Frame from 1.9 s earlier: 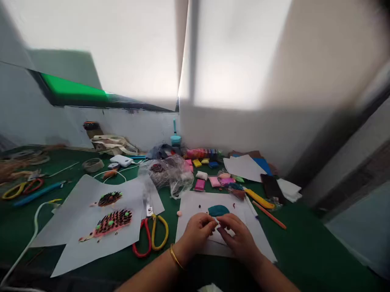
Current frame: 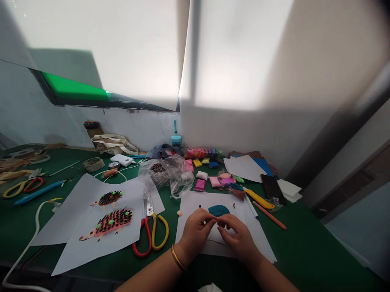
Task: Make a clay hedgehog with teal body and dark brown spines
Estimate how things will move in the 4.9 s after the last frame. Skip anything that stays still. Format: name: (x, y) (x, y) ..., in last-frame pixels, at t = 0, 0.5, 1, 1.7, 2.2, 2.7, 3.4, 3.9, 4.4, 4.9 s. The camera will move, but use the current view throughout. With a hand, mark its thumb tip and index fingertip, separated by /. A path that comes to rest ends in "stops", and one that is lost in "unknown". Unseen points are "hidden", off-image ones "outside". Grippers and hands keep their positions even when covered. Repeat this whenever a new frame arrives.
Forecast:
left hand: (215, 219)/(217, 220) (218, 223)/(218, 211) (216, 220)/(217, 221) (212, 213)/(218, 234) (211, 211)/(220, 235) (208, 209)/(223, 226) (219, 220)/(219, 225) (218, 220)/(218, 223) (220, 223)/(220, 228) (218, 221)/(219, 227)
right hand: (220, 226)/(215, 220) (222, 222)/(219, 225) (220, 224)/(215, 222) (221, 225)/(219, 217) (221, 225)/(218, 221) (224, 222)/(220, 219) (221, 225)/(218, 220) (221, 224)/(219, 222) (222, 225)/(219, 226) (240, 202)/(239, 204)

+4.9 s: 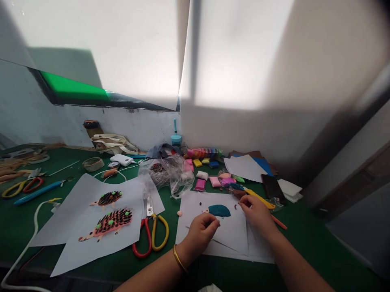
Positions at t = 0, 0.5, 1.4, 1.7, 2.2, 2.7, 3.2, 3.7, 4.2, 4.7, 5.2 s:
small dark brown clay piece: (218, 221) (216, 217) hidden hidden hidden (212, 213) (213, 214) (214, 216) stops
tiny dark brown clay lump: (200, 204) (200, 204) (201, 204) (203, 194) hidden hidden hidden hidden hidden hidden hidden
left hand: (219, 221)/(220, 227) (215, 214)/(218, 220) (220, 222)/(221, 229) (221, 224)/(222, 230) (222, 223)/(224, 229) (213, 210)/(216, 215) (211, 210)/(215, 223) (216, 214)/(216, 222) (217, 214)/(218, 222) (215, 213)/(214, 220) (216, 214)/(218, 224)
right hand: (241, 202)/(240, 204) (236, 207)/(235, 209) (204, 203)/(202, 202) (205, 193)/(206, 196) (219, 190)/(216, 190) (219, 202)/(213, 203) (216, 213)/(213, 213) (216, 218)/(212, 213) (213, 221)/(209, 214) (215, 222)/(210, 211) (215, 219)/(213, 218)

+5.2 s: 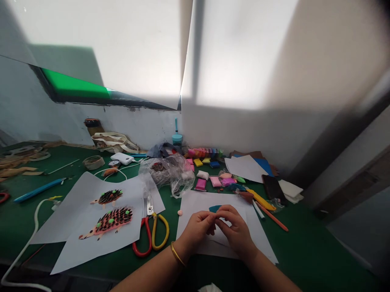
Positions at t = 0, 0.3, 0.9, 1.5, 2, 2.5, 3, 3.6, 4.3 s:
left hand: (216, 214)/(218, 224) (217, 217)/(213, 220) (218, 218)/(218, 216) (215, 214)/(214, 214) (218, 220)/(215, 212) (215, 214)/(215, 219) (216, 215)/(219, 224) (215, 214)/(214, 220) (214, 213)/(216, 224)
right hand: (216, 219)/(213, 218) (217, 222)/(216, 213) (217, 222)/(214, 213) (226, 214)/(220, 211) (224, 214)/(219, 211) (222, 218)/(217, 213) (217, 222)/(216, 221) (218, 223)/(215, 214) (223, 217)/(217, 215)

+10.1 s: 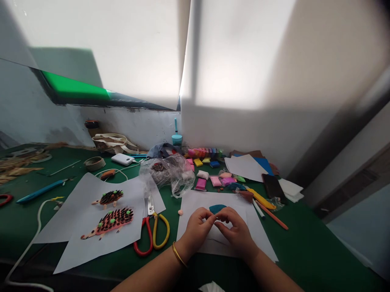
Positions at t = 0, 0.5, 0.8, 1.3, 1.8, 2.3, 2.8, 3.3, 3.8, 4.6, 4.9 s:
small dark brown clay piece: (215, 218) (215, 217) (215, 219) (216, 217) (217, 217) (217, 217) (221, 214) (226, 210) (220, 222) stops
left hand: (216, 216)/(215, 221) (213, 213)/(216, 221) (214, 214)/(215, 221) (214, 215)/(214, 220) (215, 216)/(217, 218) (215, 217)/(216, 216) (213, 215)/(217, 215) (233, 273)/(232, 250) (209, 221)/(211, 221) (208, 225)/(212, 221) (209, 224)/(217, 221)
right hand: (216, 221)/(215, 220) (217, 220)/(215, 219) (217, 220)/(216, 222) (217, 220)/(216, 221) (221, 218)/(216, 219) (219, 222)/(216, 221) (221, 214)/(221, 216) (226, 210)/(225, 210) (224, 223)/(220, 222) (220, 226)/(219, 225) (227, 222)/(222, 222)

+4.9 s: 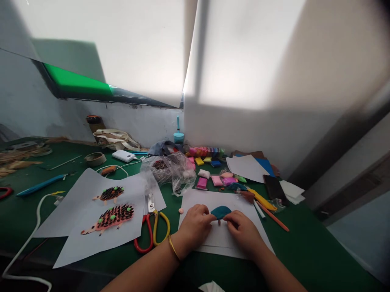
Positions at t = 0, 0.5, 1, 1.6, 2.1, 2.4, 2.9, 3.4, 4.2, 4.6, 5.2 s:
left hand: (209, 224)/(218, 221) (214, 227)/(220, 227) (207, 224)/(211, 219) (207, 225)/(211, 212) (207, 225)/(211, 213) (208, 226)/(212, 213) (207, 225)/(211, 212) (208, 223)/(218, 222) (213, 226)/(224, 221) (211, 226)/(223, 219) (207, 224)/(217, 207)
right hand: (228, 221)/(222, 221) (226, 225)/(217, 222) (227, 226)/(217, 222) (225, 230)/(216, 227) (228, 228)/(217, 223) (230, 227)/(218, 221) (227, 227)/(217, 222) (232, 225)/(221, 219) (233, 223)/(223, 217) (233, 217)/(226, 213) (220, 190)/(218, 190)

